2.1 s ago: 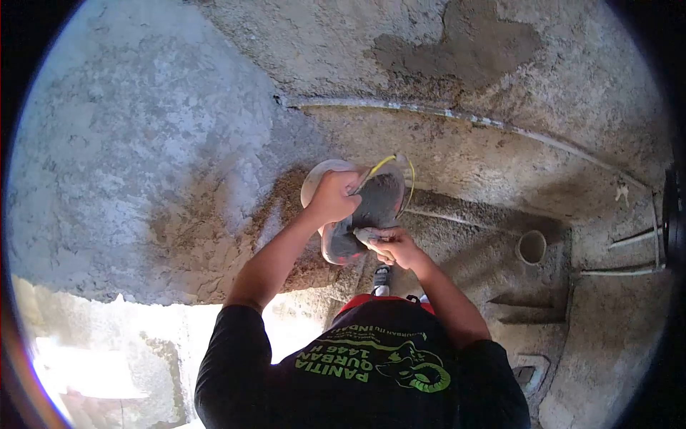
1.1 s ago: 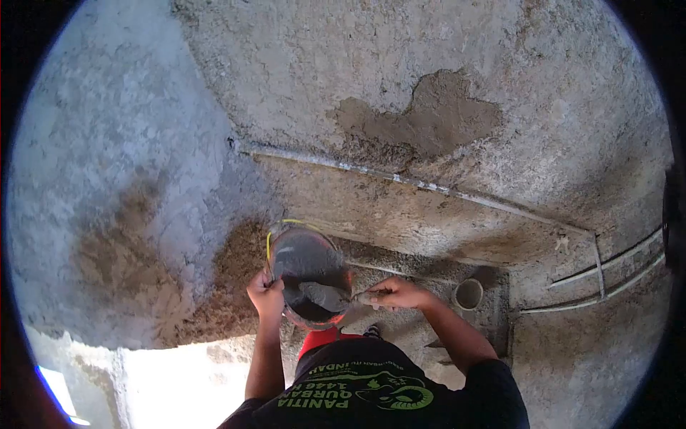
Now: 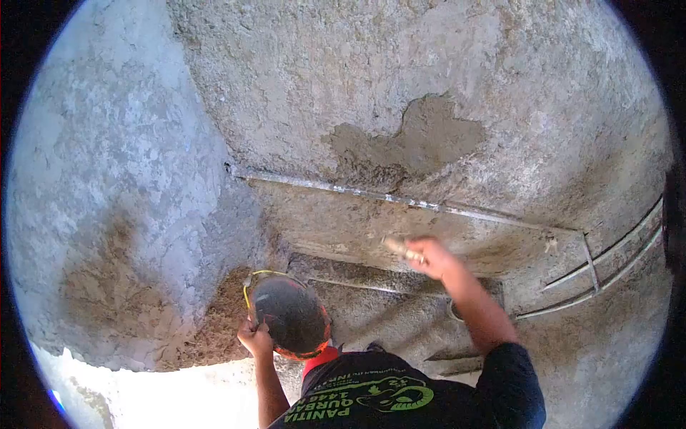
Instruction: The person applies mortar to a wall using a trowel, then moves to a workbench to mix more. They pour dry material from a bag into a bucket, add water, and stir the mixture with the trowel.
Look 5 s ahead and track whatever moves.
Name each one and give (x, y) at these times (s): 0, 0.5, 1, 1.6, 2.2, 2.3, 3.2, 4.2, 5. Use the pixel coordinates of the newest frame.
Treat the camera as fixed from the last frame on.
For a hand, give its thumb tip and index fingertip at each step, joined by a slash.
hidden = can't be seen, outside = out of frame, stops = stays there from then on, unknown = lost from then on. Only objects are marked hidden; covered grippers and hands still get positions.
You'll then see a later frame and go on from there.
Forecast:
mortar bucket with yellow handle: (289, 314) (293, 328) (268, 316) (271, 273) (290, 281) (293, 280) (409, 268) (397, 256) (368, 238)
pointed mortar trowel: (381, 241) (370, 213) (351, 171) (362, 164) (409, 252) (404, 283) (397, 279) (403, 264) (357, 268)
left hand: (262, 325)/(260, 327) (265, 341)/(259, 349) (242, 328)/(237, 330) (244, 284)/(233, 286) (263, 284)/(253, 284) (267, 284)/(256, 284) (369, 272)/(353, 271) (366, 243)/(355, 243) (330, 214)/(313, 213)
right hand: (406, 241)/(397, 248) (381, 252)/(385, 235) (347, 200)/(357, 193) (363, 201)/(373, 193) (395, 277)/(400, 278) (393, 311)/(399, 311) (410, 311)/(412, 286) (409, 293)/(412, 279) (378, 300)/(380, 281)

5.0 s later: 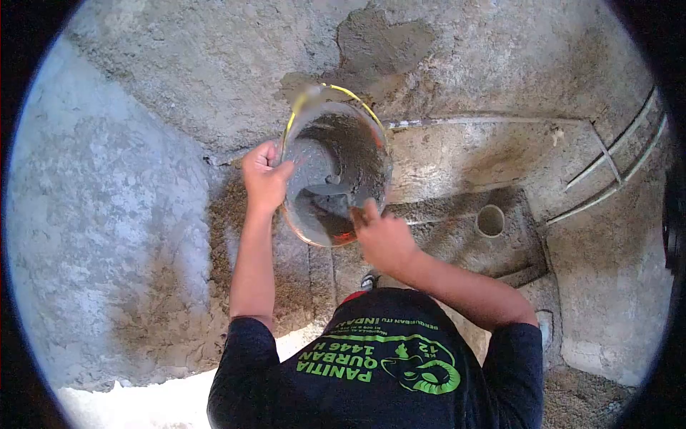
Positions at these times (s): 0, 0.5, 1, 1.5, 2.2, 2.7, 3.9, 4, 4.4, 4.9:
mortar bucket with yellow handle: (334, 172) (333, 170) (333, 171) (330, 169) (344, 172) (366, 211) (311, 242) (306, 253) (293, 286) (307, 282)
pointed mortar trowel: (338, 206) (342, 157) (334, 161) (327, 198) (349, 156) (379, 218) (364, 260) (335, 252) (349, 194) (330, 132)
left hand: (287, 162)/(268, 167) (283, 164)/(263, 166) (285, 162)/(261, 158) (281, 159)/(261, 154) (310, 158)/(293, 153) (368, 184)/(365, 178) (286, 255)/(279, 261) (283, 267)/(278, 272) (278, 303)/(276, 307) (285, 302)/(282, 311)
right hand: (370, 234)/(367, 213) (366, 206)/(361, 181) (363, 208)/(357, 186) (362, 237)/(345, 211) (369, 195)/(368, 187) (389, 224)/(392, 225) (371, 249)/(367, 239) (368, 245)/(368, 242) (389, 191)/(387, 199) (357, 167)/(362, 152)

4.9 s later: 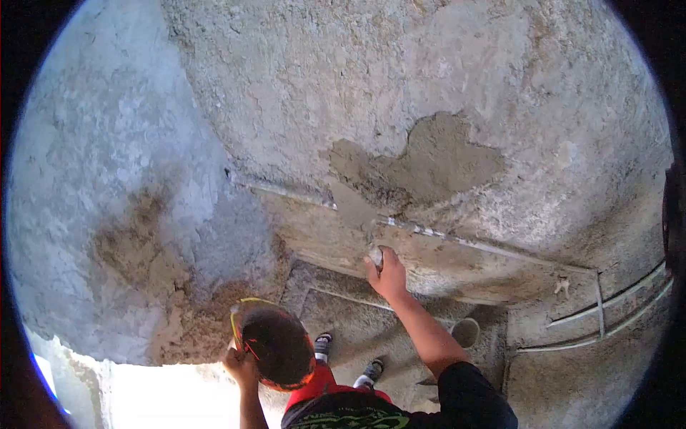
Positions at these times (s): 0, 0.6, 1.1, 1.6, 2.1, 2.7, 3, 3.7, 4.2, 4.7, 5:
mortar bucket with yellow handle: (274, 344) (271, 294) (272, 295) (274, 305) (293, 317) (352, 338) (339, 349) (314, 303) (333, 287) (339, 288) (357, 287)
pointed mortar trowel: (358, 216) (420, 205) (358, 194) (353, 198) (378, 319) (427, 305) (423, 206) (491, 200) (388, 231) (414, 303) (395, 294)
left hand: (247, 353)/(240, 360) (249, 300)/(241, 302) (252, 298)/(244, 299) (256, 311)/(246, 311) (267, 318)/(258, 321) (320, 341)/(311, 348) (315, 354)/(307, 359) (289, 310)/(283, 314) (305, 288)/(294, 291) (315, 283)/(310, 282) (315, 283)/(302, 285)
right hand: (368, 261)/(380, 249) (395, 230)/(407, 231) (347, 221)/(358, 220) (347, 227)/(356, 227) (374, 348)/(388, 349) (421, 338)/(431, 332) (424, 253)/(437, 244) (478, 237)/(475, 234) (399, 265)/(412, 258) (415, 337)/(426, 330) (412, 342)/(418, 322)

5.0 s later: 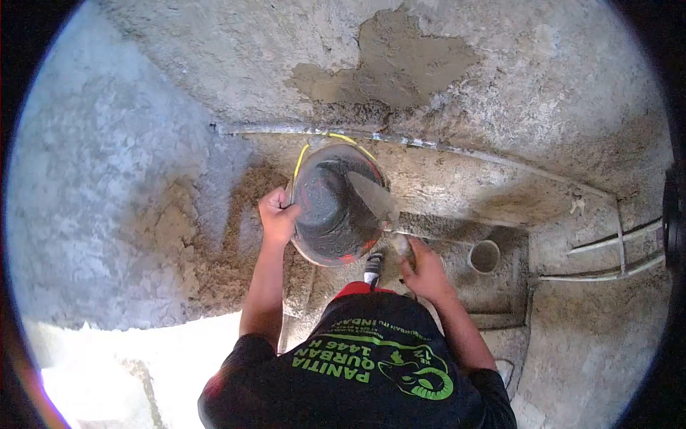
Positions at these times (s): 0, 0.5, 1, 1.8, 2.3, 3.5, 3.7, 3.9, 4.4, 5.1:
mortar bucket with yellow handle: (338, 204) (384, 245) (367, 238) (310, 235) (299, 276) (317, 269) (300, 236) (288, 217) (300, 223) (364, 246)
pointed mortar trowel: (379, 208) (384, 261) (373, 261) (332, 242) (363, 278) (387, 95) (423, 107) (446, 134) (386, 160) (508, 267)
left hand: (295, 205)/(281, 209) (347, 252)/(329, 259) (357, 229)/(357, 225) (278, 232)/(266, 235) (277, 278)/(270, 284) (283, 278)/(277, 286) (271, 244)/(262, 249) (266, 227)/(255, 229) (270, 226)/(260, 228) (337, 245)/(325, 252)
right hand: (404, 259)/(408, 237) (403, 303)/(401, 271) (384, 286)/(386, 273) (362, 278)/(361, 274) (413, 287)/(405, 279) (391, 140)/(406, 132) (410, 137)/(423, 133) (426, 161)/(425, 166) (395, 191)/(409, 181) (490, 294)/(497, 291)

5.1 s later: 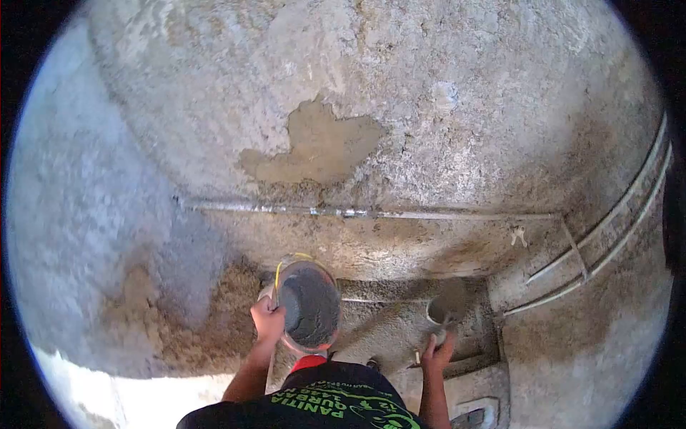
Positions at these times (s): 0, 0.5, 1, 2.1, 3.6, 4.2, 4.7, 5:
mortar bucket with yellow handle: (304, 306) (321, 323) (300, 340) (228, 356) (259, 382) (254, 387) (221, 410) outside
pointed mortar trowel: (448, 308) (431, 335) (327, 329) (247, 383) (336, 159) (400, 316) (251, 388) (210, 423)
left hand: (280, 306)/(270, 312) (279, 333)/(266, 341) (282, 353)/(266, 362) (225, 352)/(216, 352) (240, 403)/(236, 410) (238, 409)/(238, 419) (214, 427)/outside outside
right hand: (433, 335)/(442, 331) (423, 368)/(424, 363) (347, 366)/(341, 341) (266, 396)/(263, 390) (352, 200)/(363, 184) (397, 336)/(404, 335) (282, 390)/(284, 385) (229, 423)/(222, 409)

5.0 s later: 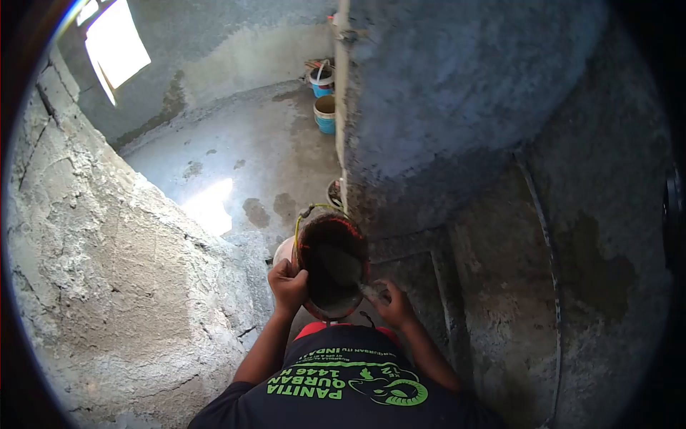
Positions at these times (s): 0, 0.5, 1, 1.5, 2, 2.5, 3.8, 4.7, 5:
mortar bucket with yellow handle: (326, 265) (252, 224) (241, 132) (266, 76) (285, 47) (290, 31) (334, 15) (360, 21) (360, 21)
pointed mortar trowel: (347, 272) (273, 245) (255, 155) (276, 101) (288, 70) (291, 45) (324, 14) (357, 16) (363, 16)
left hand: (300, 272)/(290, 280) (233, 234)/(222, 243) (225, 140)/(215, 144) (250, 79)/(241, 80) (276, 51)/(268, 51) (279, 33)/(274, 33) (332, 12)/(328, 10) (350, 22)/(346, 23) (346, 20)/(346, 22)
right hand: (371, 298)/(379, 282) (299, 255)/(303, 244) (268, 164)/(270, 162) (283, 109)/(290, 110) (291, 72)/(297, 73) (293, 48)/(297, 49) (321, 15)/(325, 15) (352, 17)/(355, 17) (353, 15)/(356, 15)

